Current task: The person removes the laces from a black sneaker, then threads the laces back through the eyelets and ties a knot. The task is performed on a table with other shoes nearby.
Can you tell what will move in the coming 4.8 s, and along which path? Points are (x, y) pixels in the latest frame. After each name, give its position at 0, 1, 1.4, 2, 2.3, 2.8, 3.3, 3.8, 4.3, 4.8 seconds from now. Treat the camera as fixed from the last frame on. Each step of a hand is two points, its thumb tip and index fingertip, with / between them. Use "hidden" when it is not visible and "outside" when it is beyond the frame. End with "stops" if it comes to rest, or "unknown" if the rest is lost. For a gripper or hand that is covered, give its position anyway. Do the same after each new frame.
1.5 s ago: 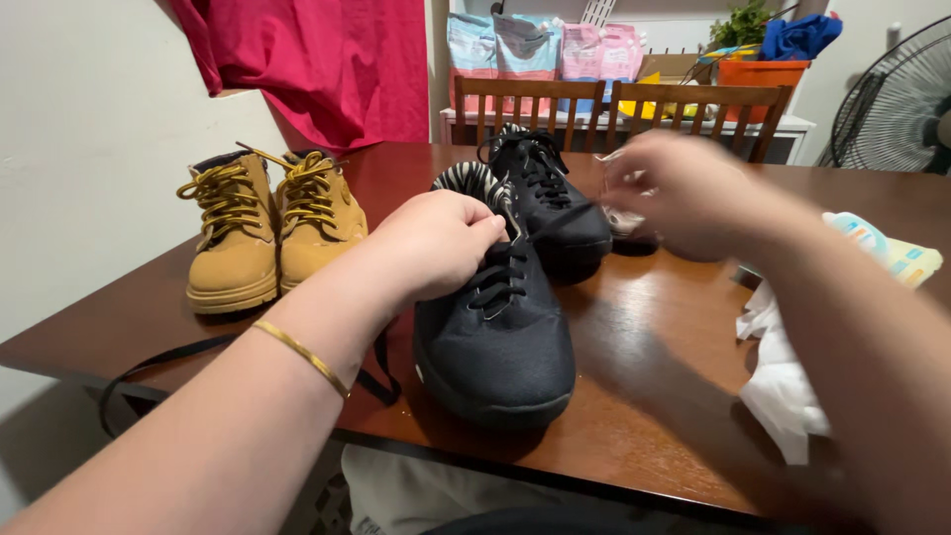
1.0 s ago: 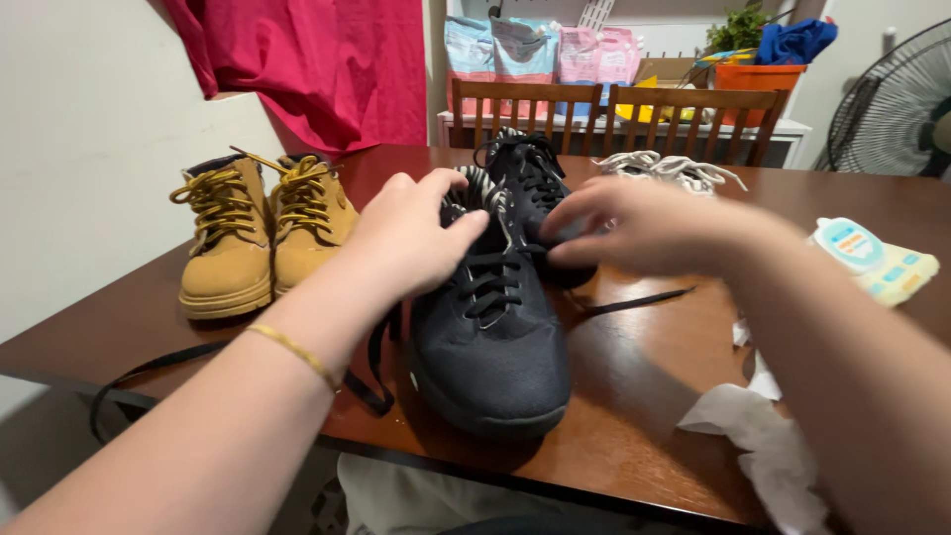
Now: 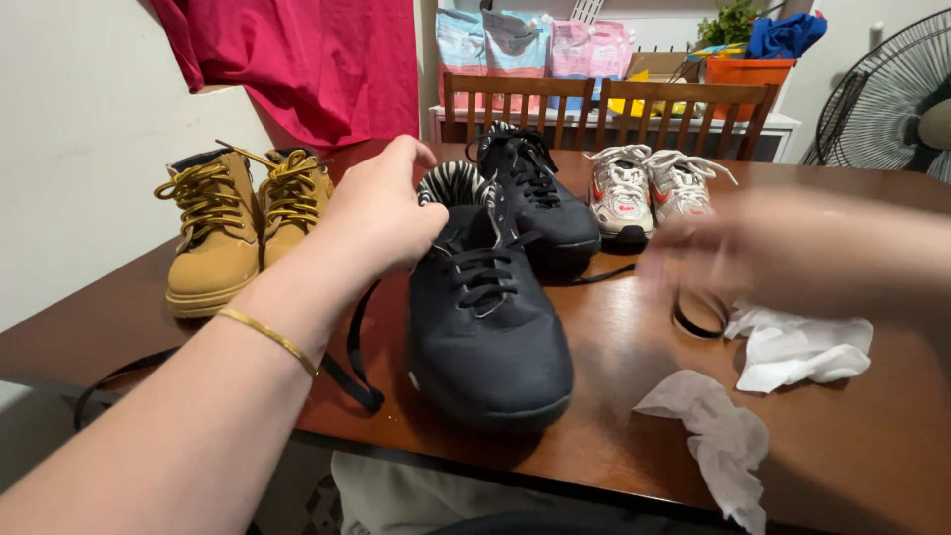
black sneaker with striped lining: (486, 315) (472, 298) (472, 330) (464, 335) stops
flat black shoelace: (483, 276) (483, 276) (483, 276) (472, 296) (470, 296) (470, 297) (471, 292) (466, 304) (474, 296) (473, 296)
crumpled white wipe: (718, 435) (900, 335) (895, 336) (865, 343) stops
left hand: (429, 209)/(421, 164) (442, 164)/(446, 171) (487, 178)/(504, 173) (503, 172)/(506, 176) (499, 129)/(505, 153) (472, 99)/(469, 114) (399, 92)/(412, 118) (499, 95)/(506, 116) (478, 140)/(477, 181) (501, 73)/(508, 104)
right hand: (664, 280)/(676, 254) (856, 338)/(854, 317) (583, 255)/(573, 240) (535, 282)/(556, 302) (611, 163)/(603, 164) (590, 60)/(570, 61) (629, 105)/(628, 97) (496, 62)/(481, 97) outside (693, 47)/(682, 62)

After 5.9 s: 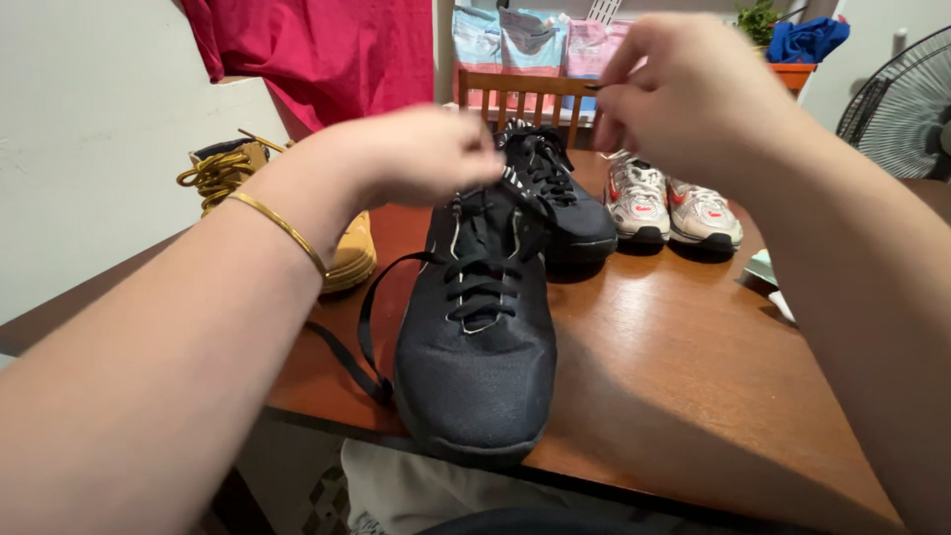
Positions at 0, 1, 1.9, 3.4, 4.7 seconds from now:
left hand: (498, 173)/(483, 168) (503, 158)/(497, 179) (465, 202)/(454, 178) (423, 159)/(419, 152) (73, 180)/(58, 175)
right hand: (600, 104)/(594, 96) (502, 211)/(500, 197) (506, 225)/(507, 211) (497, 172)/(490, 141) (440, 193)/(404, 179)

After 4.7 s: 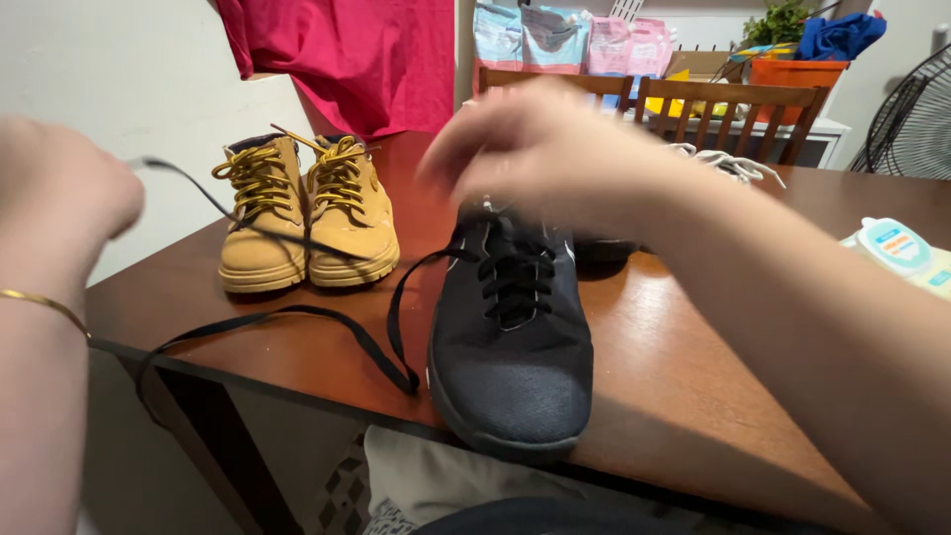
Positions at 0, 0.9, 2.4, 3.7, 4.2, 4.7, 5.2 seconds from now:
left hand: (108, 179)/(94, 174) (452, 276)/(431, 282) outside (493, 224)/(492, 252) (493, 233)/(479, 241) (521, 219)/(491, 220) (528, 208)/(507, 222)
right hand: (469, 198)/(433, 183) (451, 229)/(405, 178) (523, 183)/(531, 171) (551, 179)/(534, 182) stops

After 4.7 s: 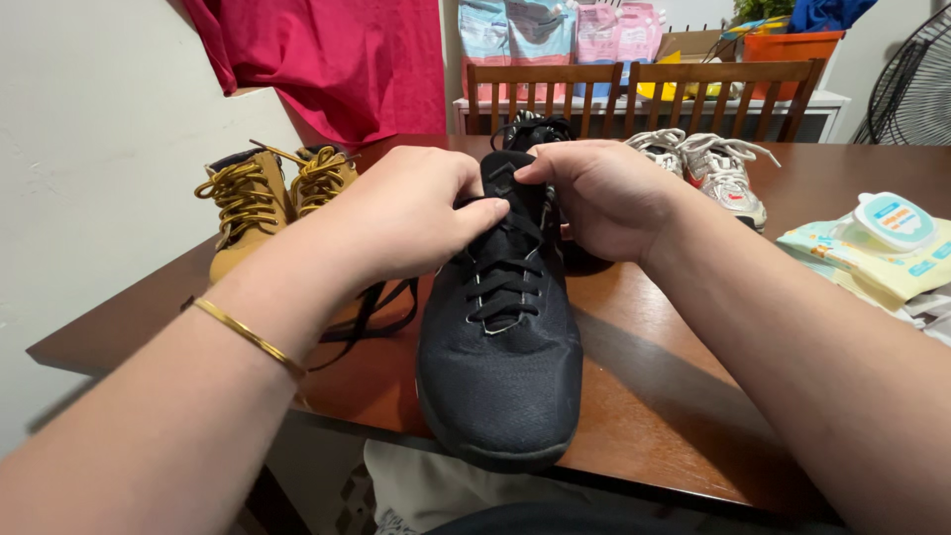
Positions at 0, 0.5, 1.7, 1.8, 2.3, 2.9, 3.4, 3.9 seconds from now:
left hand: (501, 211)/(472, 213) (507, 198)/(488, 214) (490, 226)/(491, 221) (488, 228)/(484, 222) (488, 214)/(479, 219) (500, 216)/(491, 214) (502, 215)/(496, 213) (502, 214)/(500, 217)
right hand: (526, 169)/(512, 171) (528, 172)/(516, 172) (540, 208)/(527, 160) (540, 208)/(530, 160) (542, 206)/(532, 161) (546, 203)/(526, 172) (533, 232)/(525, 212) (537, 235)/(537, 224)

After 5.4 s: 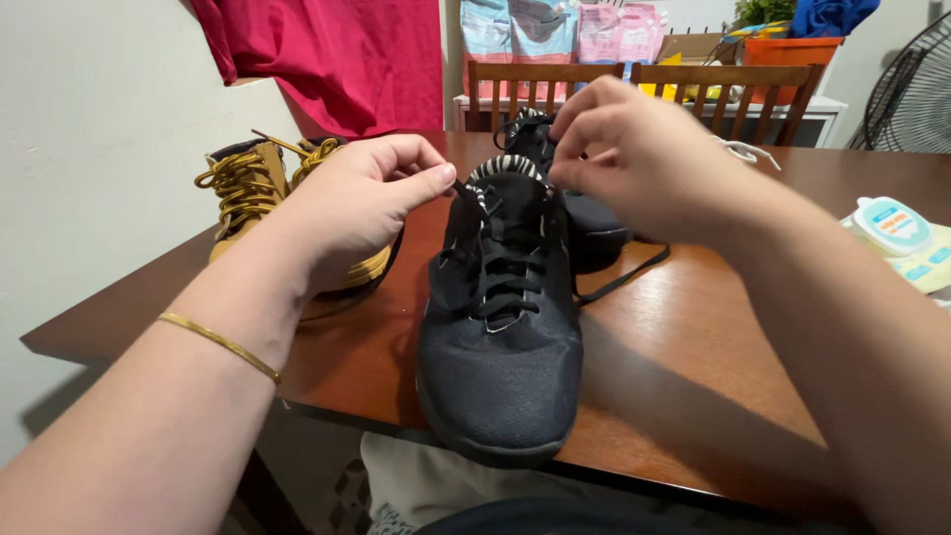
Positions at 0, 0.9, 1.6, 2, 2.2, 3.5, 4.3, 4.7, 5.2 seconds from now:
left hand: (450, 173)/(452, 187) (489, 181)/(472, 183) (530, 157)/(519, 178) (508, 135)/(508, 165) (567, 114)/(572, 141) (560, 61)/(559, 126) (521, 120)/(519, 160) (514, 161)/(511, 161) (504, 201)/(502, 194)
right hand: (549, 184)/(550, 177) (648, 126)/(640, 133) (538, 215)/(539, 189) (610, 180)/(596, 173) (669, 93)/(645, 87) (533, 93)/(493, 65) (548, 152)/(493, 116) (573, 161)/(527, 119) (553, 214)/(532, 189)

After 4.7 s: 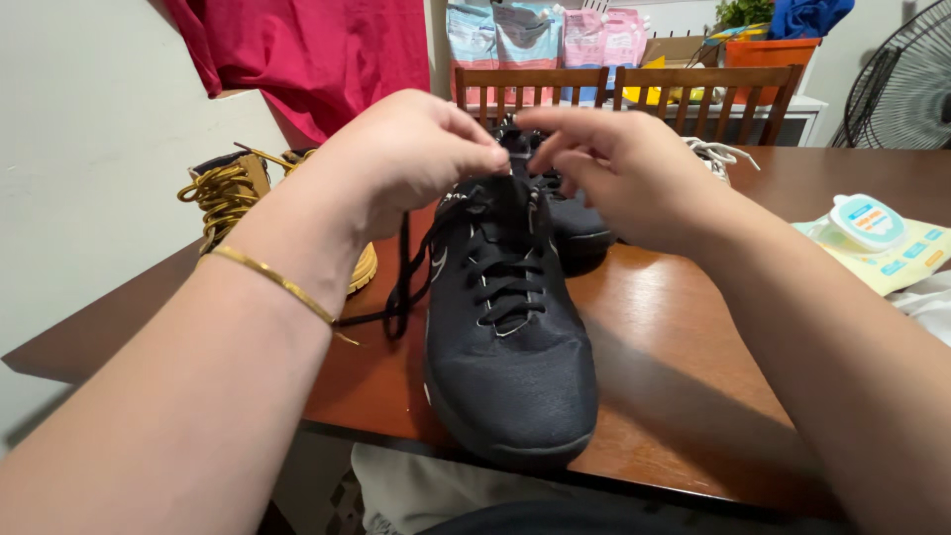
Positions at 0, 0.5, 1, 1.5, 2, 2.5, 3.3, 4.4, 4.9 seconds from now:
left hand: (504, 166)/(502, 165) (496, 205)/(494, 199) (509, 218)/(509, 217) (508, 224)/(507, 222) (511, 224)/(515, 227) (523, 225)/(527, 227) (515, 222)/(501, 230) (456, 169)/(456, 205) (473, 196)/(449, 206)
right hand: (563, 165)/(516, 124) (544, 217)/(523, 193) (551, 214)/(542, 195) (549, 210)/(539, 195) (549, 210)/(539, 196) (556, 192)/(558, 193) (653, 232)/(666, 224) (679, 188)/(700, 195) (776, 211)/(788, 207)

